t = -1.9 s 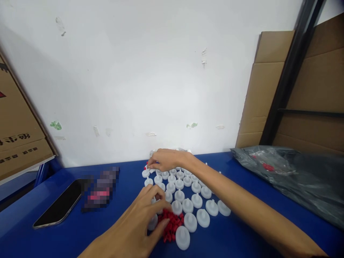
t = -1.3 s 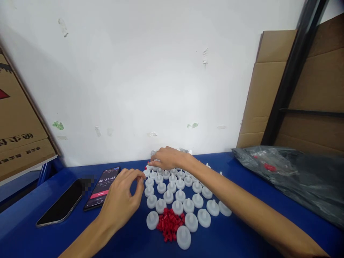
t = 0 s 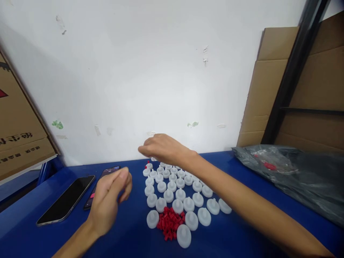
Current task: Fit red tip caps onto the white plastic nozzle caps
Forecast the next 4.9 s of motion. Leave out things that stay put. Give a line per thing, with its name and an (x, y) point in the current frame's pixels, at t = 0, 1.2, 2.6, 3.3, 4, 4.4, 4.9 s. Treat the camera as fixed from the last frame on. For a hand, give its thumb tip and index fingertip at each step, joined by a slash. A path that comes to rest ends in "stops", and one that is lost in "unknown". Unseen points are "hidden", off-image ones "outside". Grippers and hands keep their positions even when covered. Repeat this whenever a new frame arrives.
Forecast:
white plastic nozzle cap: hidden hidden (154, 159) (151, 155) (150, 167) hidden hidden
red tip cap: hidden hidden hidden hidden (145, 168) (140, 167) (134, 166)
left hand: (127, 169)/(122, 194) (142, 174)/(145, 181) (139, 170)/(142, 174) (135, 169)/(127, 190) (165, 222)/(179, 224) (145, 190)/(154, 189) (138, 170)/(134, 175)
right hand: (152, 151)/(148, 159) (146, 164)/(155, 166) (149, 176)/(152, 166) (152, 158)/(148, 162) (146, 164)/(148, 166) (142, 178)/(147, 177) (141, 172)/(140, 168)

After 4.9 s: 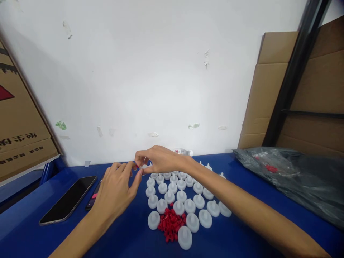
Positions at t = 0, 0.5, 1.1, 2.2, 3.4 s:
white plastic nozzle cap: (145, 167) (141, 167) (156, 149) hidden hidden
left hand: (140, 171)/(136, 175) (135, 168)/(133, 178) (138, 182)/(135, 198) (157, 208)/(171, 209) (181, 236)/(169, 250)
right hand: (142, 173)/(141, 168) (138, 177)/(140, 167) (149, 153)/(149, 151) (188, 153)/(187, 155) (216, 162)/(216, 158)

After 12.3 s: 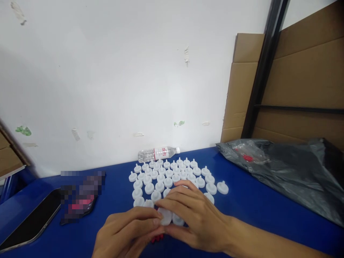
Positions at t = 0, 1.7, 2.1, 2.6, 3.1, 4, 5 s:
white plastic nozzle cap: (164, 216) (159, 248) (131, 181) (119, 192) (118, 195) (115, 204) (115, 204)
right hand: (162, 228)/(156, 207) outside/(153, 237) (173, 207)/(171, 206) (172, 211)/(179, 211) (173, 213)/(182, 215) (178, 203)/(187, 214) (180, 198)/(192, 211)

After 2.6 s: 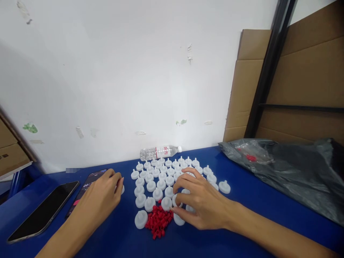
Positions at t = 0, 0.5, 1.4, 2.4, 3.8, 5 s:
white plastic nozzle cap: (121, 189) (120, 193) (118, 200) stops
left hand: (121, 178)/(119, 186) (143, 194)/(147, 197) (168, 229)/(177, 220) (179, 240)/(182, 249) (169, 232)/(175, 240) (180, 244)/(182, 245)
right hand: (173, 209)/(181, 209) (175, 211)/(183, 213) (179, 201)/(189, 211) (181, 195)/(194, 209) (180, 205)/(193, 216) (176, 204)/(189, 209)

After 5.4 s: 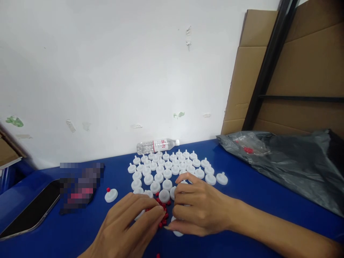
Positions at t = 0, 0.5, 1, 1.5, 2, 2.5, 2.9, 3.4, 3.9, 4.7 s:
white plastic nozzle cap: (177, 227) (175, 227) (180, 200) (178, 197) (180, 195) (175, 193) (171, 201) (168, 203) (154, 224) (125, 178)
left hand: (153, 212)/(164, 213) (151, 205)/(163, 202) (152, 205)/(164, 202) (151, 207)/(165, 204) (152, 207)/(165, 204) (151, 207)/(165, 204) (151, 208)/(167, 202) (152, 206)/(163, 201) (148, 215)/(160, 223) (122, 177)/(132, 173)
right hand: (168, 226)/(179, 216) (175, 246)/(181, 220) (174, 207)/(177, 199) (180, 211)/(178, 193) (177, 206)/(177, 192) (178, 201)/(167, 189) (173, 209)/(160, 197) (172, 213)/(163, 196) (166, 234)/(159, 222) (182, 206)/(174, 204)

